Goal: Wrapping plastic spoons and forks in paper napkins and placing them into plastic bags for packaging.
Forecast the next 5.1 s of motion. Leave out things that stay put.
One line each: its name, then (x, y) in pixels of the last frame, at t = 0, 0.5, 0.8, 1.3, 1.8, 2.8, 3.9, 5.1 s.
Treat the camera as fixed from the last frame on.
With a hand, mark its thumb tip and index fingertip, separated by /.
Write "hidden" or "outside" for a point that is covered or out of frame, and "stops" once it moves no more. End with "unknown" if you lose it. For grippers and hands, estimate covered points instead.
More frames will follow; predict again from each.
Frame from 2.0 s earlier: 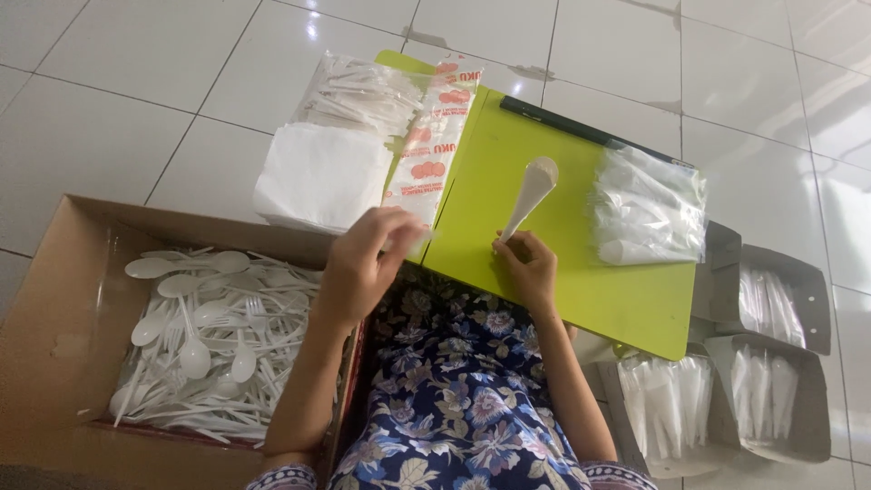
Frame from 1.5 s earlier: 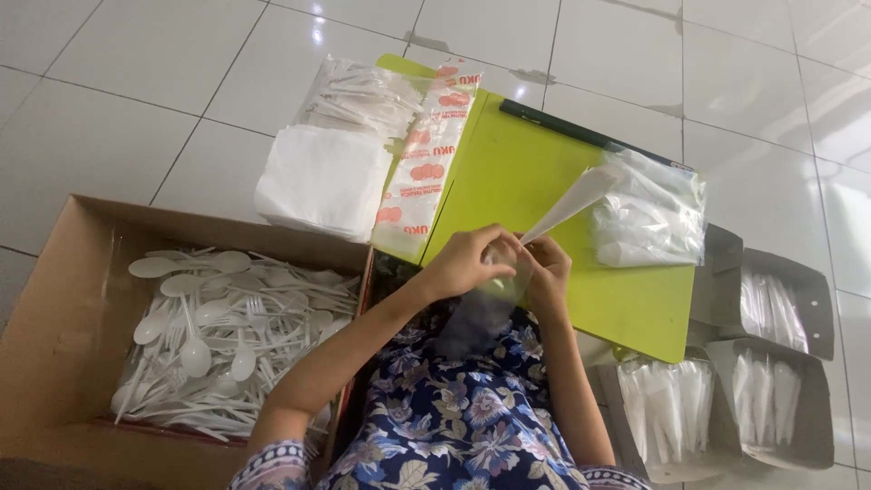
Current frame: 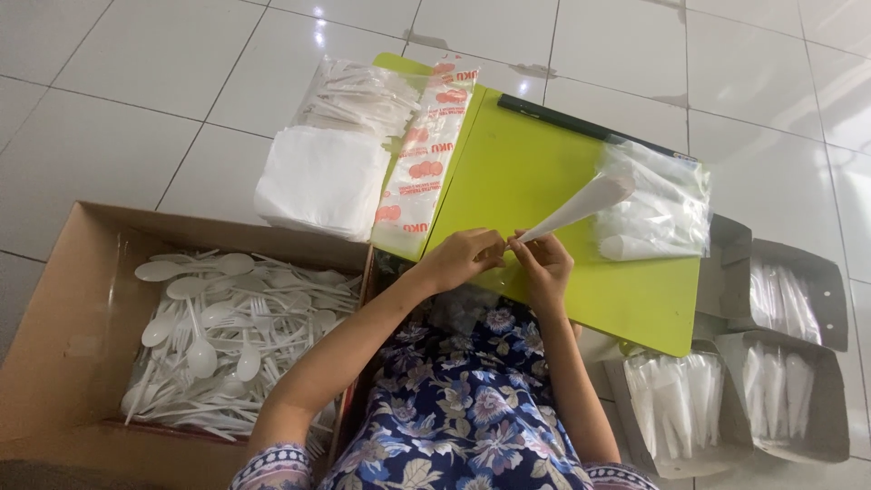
napkin-wrapped cutlery: (578, 207) (573, 206) (567, 205) (556, 210) (547, 212) (515, 236) (473, 284) (471, 268)
clear plastic bag: (472, 290) (471, 290) (469, 291) (470, 295) (469, 295) (466, 293) (478, 295) (484, 272)
left hand: (503, 257)/(503, 253) (501, 257)/(497, 253) (498, 255)/(495, 251) (495, 252)/(500, 225) (498, 254)/(499, 225) (496, 267)/(498, 225) (498, 256)/(489, 224) (478, 217)/(468, 197)
right hand: (509, 243)/(517, 234) (507, 245)/(515, 237) (507, 244)/(512, 236) (496, 248)/(502, 239) (495, 250)/(500, 242) (518, 237)/(540, 213) (494, 250)/(490, 244) (477, 273)/(483, 248)

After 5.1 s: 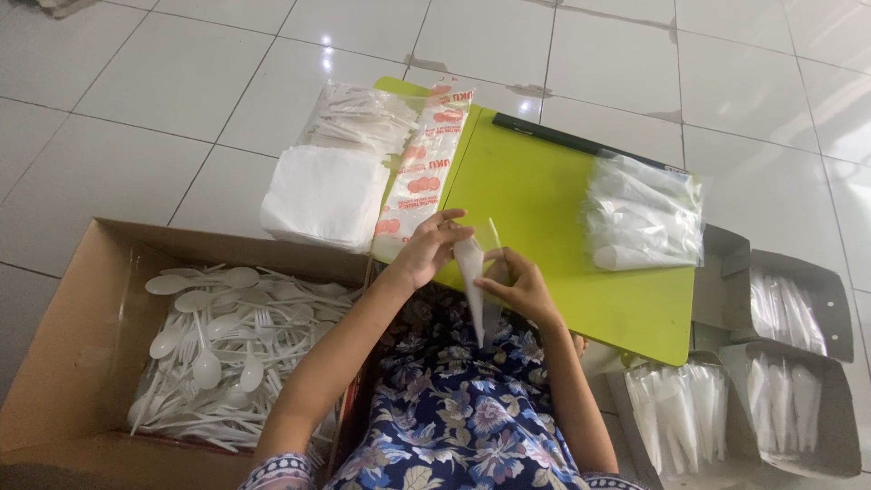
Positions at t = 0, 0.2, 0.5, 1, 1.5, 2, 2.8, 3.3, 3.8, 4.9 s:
napkin-wrapped cutlery: (472, 279) (477, 270) (481, 264) (515, 242) (520, 260) (569, 273) (594, 271) (600, 265) (608, 259) (612, 259)
clear plastic bag: (485, 283) (488, 270) (493, 265) (518, 242) (520, 268) (565, 281) (593, 280) (601, 275) (608, 269) (612, 267)
left hand: (477, 229)/(467, 211) (468, 216)/(460, 200) (462, 211)/(457, 196) (463, 208)/(468, 197) (476, 213)/(506, 254) (541, 270)/(537, 264) (555, 273)/(549, 261) (559, 270)/(549, 252) (557, 268)/(553, 248) (558, 265)/(552, 242)
right hand: (478, 284)/(484, 260) (482, 292)/(492, 285) (495, 312)/(506, 306) (523, 280)/(534, 275) (569, 277)/(567, 284) (617, 292)/(610, 289) (646, 295)/(645, 297) (652, 282)/(652, 281) (663, 265)/(664, 267) (674, 268)/(669, 264)

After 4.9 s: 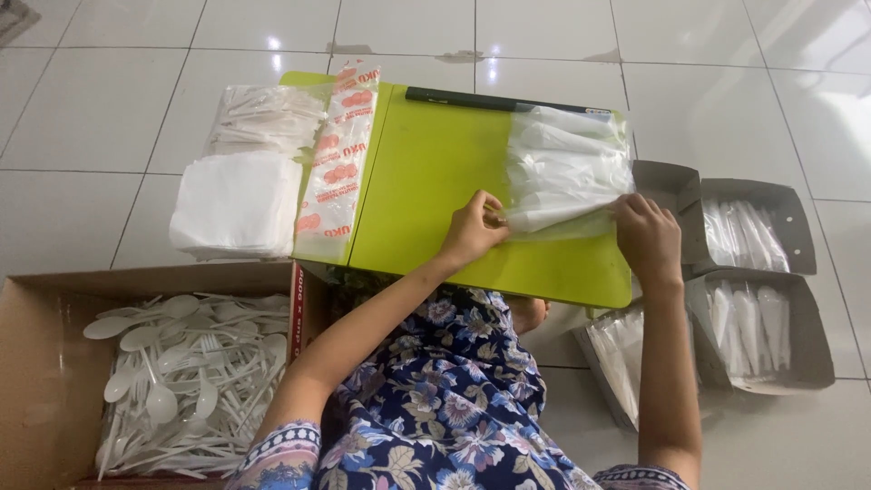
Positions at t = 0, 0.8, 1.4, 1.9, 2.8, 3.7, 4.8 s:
napkin-wrapped cutlery: (558, 214) (567, 214) (544, 223) (520, 227) (556, 214) (512, 229) (512, 229)
clear plastic bag: (559, 222) (568, 224) (547, 231) (523, 235) (561, 224) (525, 242) (525, 242)
bagged napkin-wrapped cutlery set: hidden hidden hidden hidden (552, 118) (563, 91) (376, 199)
bagged napkin-wrapped cutlery set: hidden hidden hidden hidden (551, 131) (564, 104) (440, 200)
left hand: (505, 230)/(496, 208) (523, 243)/(529, 230) (513, 250)/(516, 241) (486, 248)/(485, 240) (518, 242)/(523, 231) (497, 225)/(485, 188) (385, 178)/(379, 169)
right hand: (619, 211)/(614, 207) (607, 223)/(606, 214) (575, 229)/(575, 197) (563, 235)/(563, 220) (583, 121)/(575, 96) (605, 90)/(598, 85) (440, 198)/(448, 182)

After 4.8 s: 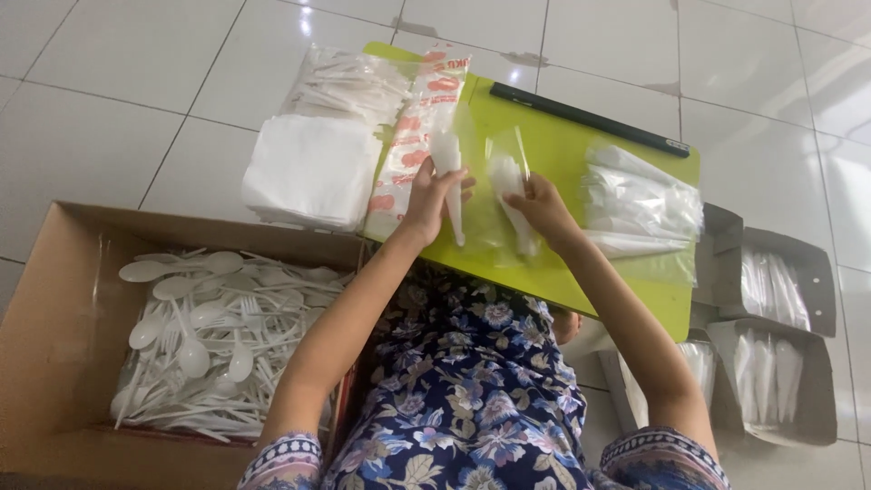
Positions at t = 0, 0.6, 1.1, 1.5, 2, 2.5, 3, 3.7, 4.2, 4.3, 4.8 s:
bagged napkin-wrapped cutlery set: (450, 184) (462, 207) (477, 228) (478, 229) (473, 219) (482, 216) (486, 216) (485, 206) (579, 216) (639, 235) (767, 376)
paper-wrapped toothpick: hidden hidden hidden (397, 120) (508, 109) (546, 167) (529, 193) (497, 227) (583, 246) hidden hidden
left hand: (469, 165)/(456, 155) (474, 193)/(452, 176) (484, 210)/(464, 179) (489, 213)/(467, 182) (496, 210)/(489, 182) (504, 219)/(499, 174) (506, 217)/(499, 171) (505, 216)/(497, 164) (618, 220)/(613, 179) (666, 230)/(668, 204) (763, 365)/(781, 353)
right hand: (506, 195)/(514, 181) (426, 121)/(423, 110) (384, 114)/(401, 120) (396, 126)/(398, 118) (536, 109)/(543, 102) (569, 149)/(570, 139) (544, 167)/(538, 158) (525, 201)/(528, 185) (605, 232)/(612, 224) (655, 254)/(659, 251) (788, 397)/(798, 399)

